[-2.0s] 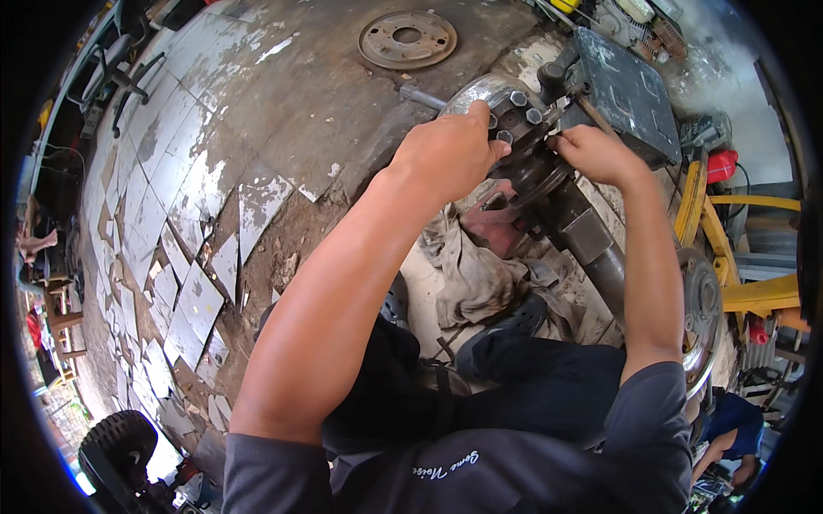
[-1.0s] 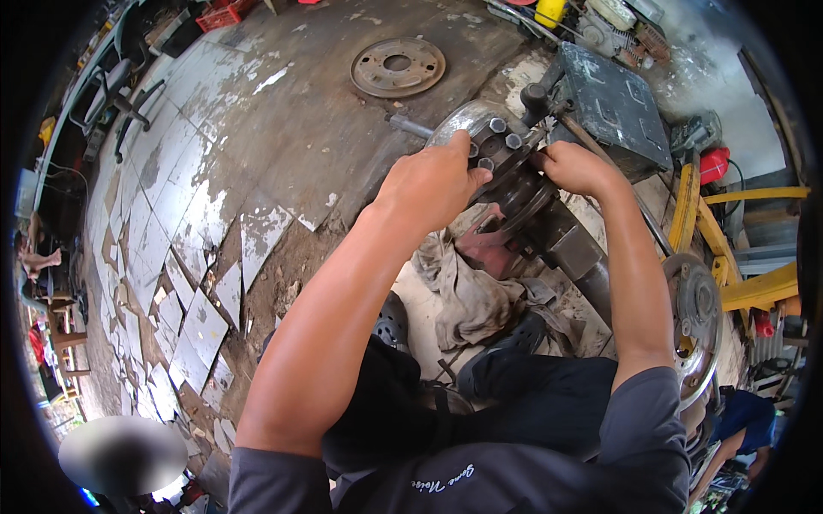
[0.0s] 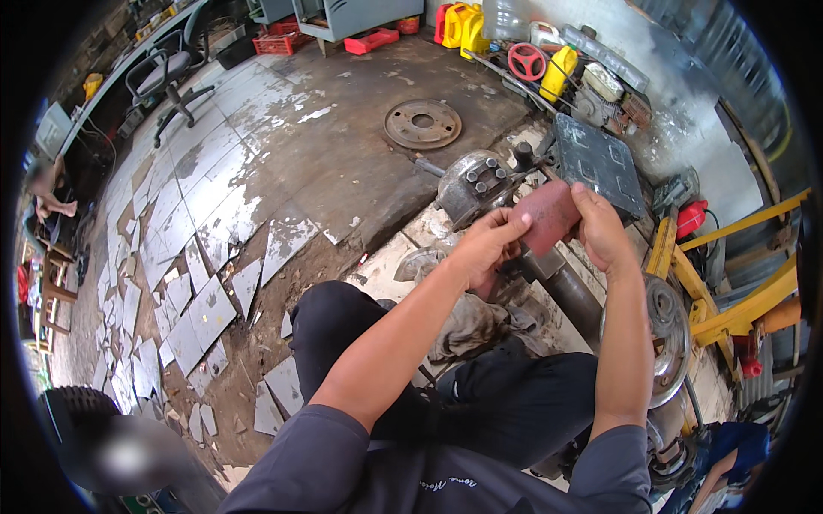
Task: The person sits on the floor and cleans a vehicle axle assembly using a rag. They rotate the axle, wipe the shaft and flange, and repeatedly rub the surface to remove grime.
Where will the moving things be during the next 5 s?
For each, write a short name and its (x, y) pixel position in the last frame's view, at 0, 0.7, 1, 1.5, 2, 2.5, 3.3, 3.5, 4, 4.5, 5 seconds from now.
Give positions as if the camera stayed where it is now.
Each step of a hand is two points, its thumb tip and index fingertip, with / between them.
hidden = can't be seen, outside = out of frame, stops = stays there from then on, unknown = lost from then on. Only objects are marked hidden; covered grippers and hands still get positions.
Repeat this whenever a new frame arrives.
reddish-brown sandpaper sheet: (545, 216) (454, 212) (452, 213) (456, 206) (459, 208) (453, 184) (440, 183) (443, 194) (438, 191) (462, 171) (425, 189)
left hand: (529, 214)/(529, 215) (474, 225)/(451, 208) (472, 225)/(449, 208) (483, 220)/(455, 201) (488, 225)/(461, 206) (489, 214)/(466, 191) (442, 196)/(443, 194) (453, 204)/(446, 196) (452, 190)/(446, 178) (475, 188)/(465, 167) (442, 196)/(434, 183)
right hand: (575, 182)/(553, 193) (546, 226)/(541, 218) (535, 235)/(534, 230) (528, 236)/(530, 227) (525, 240)/(527, 228) (517, 245)/(521, 232) (529, 250)/(532, 234) (527, 251)/(531, 236) (527, 249)/(531, 235) (542, 240)/(545, 223) (547, 235)/(553, 218)

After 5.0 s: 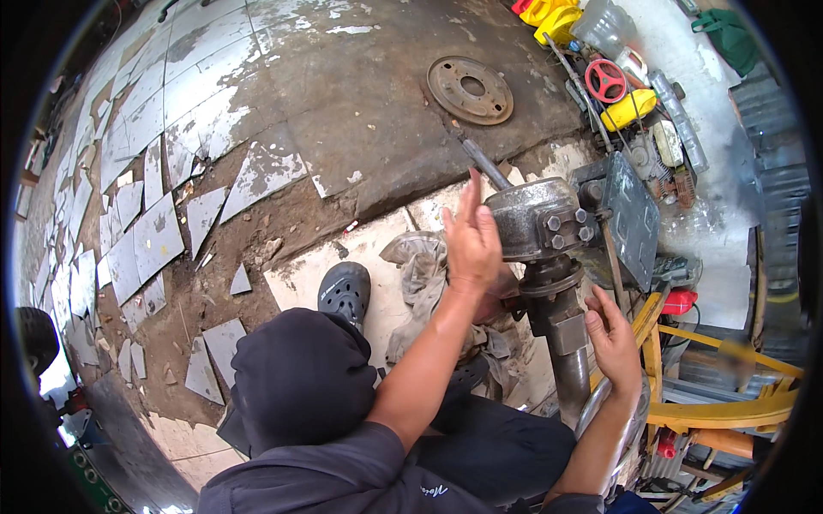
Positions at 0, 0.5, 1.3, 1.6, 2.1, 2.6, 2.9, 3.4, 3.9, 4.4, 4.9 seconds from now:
reddish-brown sandpaper sheet: (473, 188) (486, 192) (458, 189) (474, 184) (480, 199) (500, 170) (493, 174) (488, 185) (498, 182) (504, 190) (511, 181)
left hand: (494, 210)/(486, 183) (497, 209)/(484, 185) (469, 197)/(456, 175) (483, 193)/(471, 174) (492, 213)/(478, 187) (496, 193)/(491, 170) (493, 200)/(485, 173) (496, 217)/(485, 179) (500, 218)/(493, 188) (511, 217)/(504, 186) (515, 210)/(511, 182)
right hand: (589, 313)/(597, 289) (549, 321)/(571, 285) (559, 308)/(565, 281) (566, 295)/(586, 267) (530, 281)/(567, 254) (530, 277)/(565, 250) (530, 278)/(565, 251) (535, 278)/(567, 253) (545, 282)/(576, 256) stops

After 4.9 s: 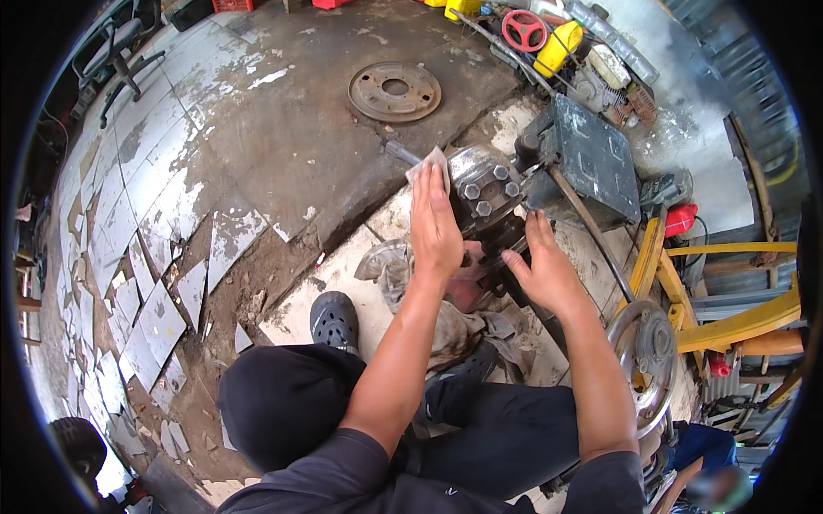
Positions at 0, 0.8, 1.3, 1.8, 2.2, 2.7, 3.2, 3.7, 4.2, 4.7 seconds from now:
reddish-brown sandpaper sheet: (430, 168) (422, 169) (419, 180) (418, 181) (411, 191) (408, 173) (414, 189) (425, 170) (421, 174) (428, 177)
left hand: (440, 195)/(435, 169) (432, 196)/(425, 176) (429, 204)/(419, 184) (425, 214)/(415, 194) (414, 207)/(409, 186) (410, 188)/(403, 172) (428, 196)/(413, 174) (435, 188)/(422, 171) (435, 191)/(426, 169) (437, 195)/(431, 169)

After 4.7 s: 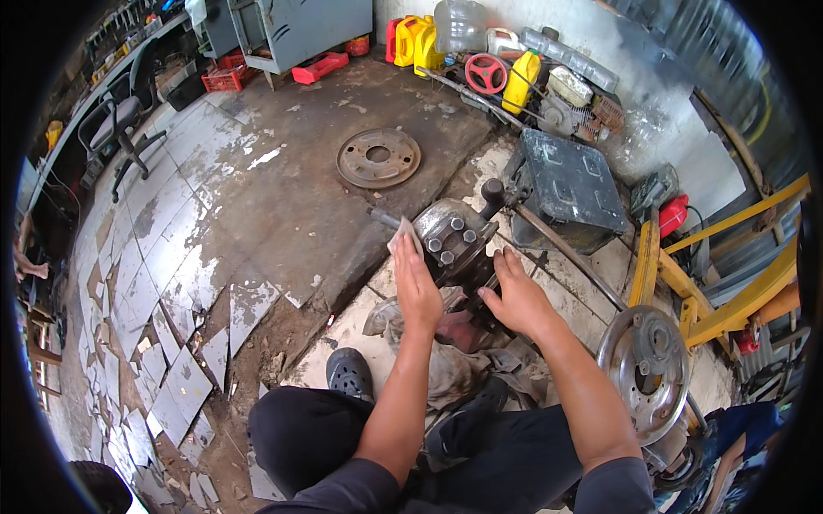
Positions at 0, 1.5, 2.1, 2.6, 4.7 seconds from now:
reddish-brown sandpaper sheet: (404, 236) (402, 241) (411, 252) (404, 242) (426, 214)
left hand: (412, 252)/(407, 229) (406, 257)/(402, 242) (437, 272)/(420, 248) (433, 273)/(417, 245) (398, 225)/(428, 229)

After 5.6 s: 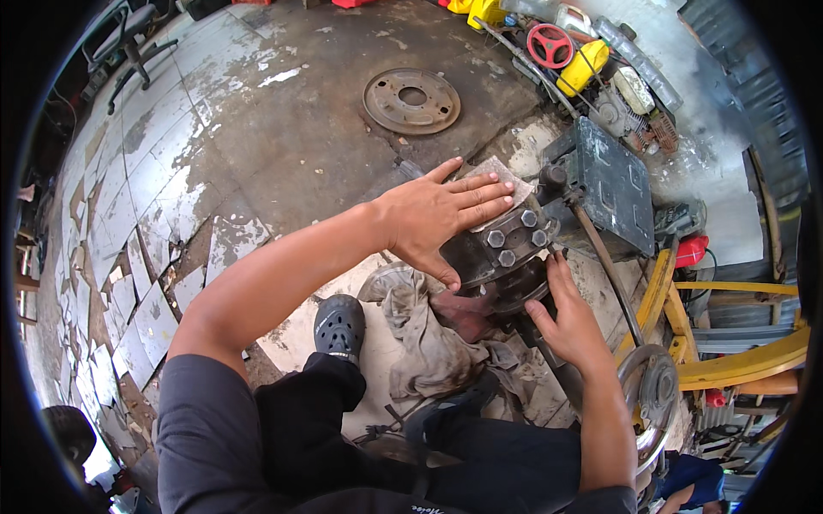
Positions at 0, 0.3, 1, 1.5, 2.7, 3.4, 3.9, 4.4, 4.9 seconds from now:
reddish-brown sandpaper sheet: (499, 186) (490, 188) (490, 184) (480, 190) (466, 193) (490, 186) (488, 191) (494, 187) (480, 181)
left hand: (452, 284)/(509, 197) (445, 277)/(502, 201) (464, 281)/(503, 195) (457, 276)/(494, 203) (455, 279)/(477, 197) (478, 277)/(506, 195) (481, 284)/(501, 199) (480, 290)/(502, 200) (454, 290)/(479, 191)

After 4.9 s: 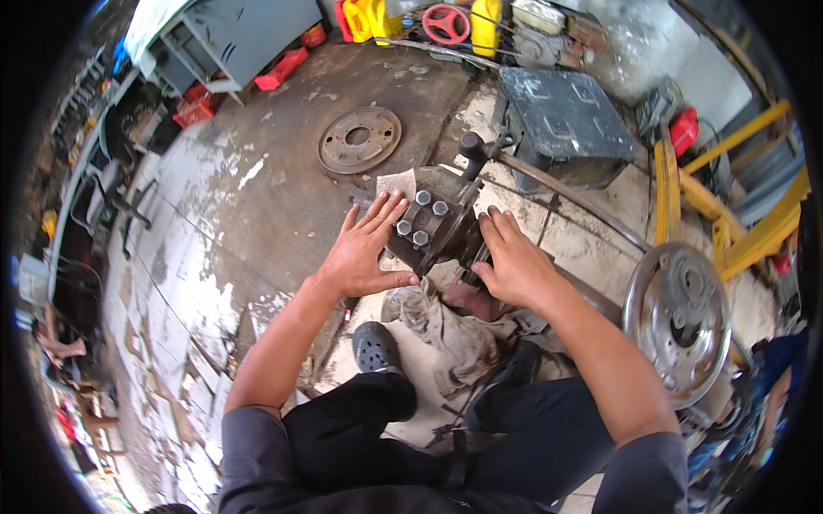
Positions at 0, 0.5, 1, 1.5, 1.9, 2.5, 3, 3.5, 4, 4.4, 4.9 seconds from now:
reddish-brown sandpaper sheet: (396, 188) (393, 182) (386, 193) (380, 297) (441, 281) (466, 256) (470, 249) (500, 234) (475, 196) (480, 197) (474, 185)
left hand: (419, 282)/(403, 195) (410, 273)/(394, 186) (393, 245)/(391, 208) (361, 296)/(356, 290) (423, 272)/(420, 268) (452, 244)/(444, 237) (442, 234)/(439, 235) (431, 223)/(428, 226) (425, 212)/(398, 187) (436, 213)/(414, 193) unknown
right hand: (481, 264)/(490, 217) (469, 262)/(479, 212) (471, 261)/(480, 211) (469, 248)/(469, 210) (475, 290)/(467, 276) (479, 291)/(471, 276) (478, 251)/(482, 234) (490, 235)/(490, 227) (472, 199)/(481, 218) (474, 201)/(483, 221) (469, 190)/(477, 211)

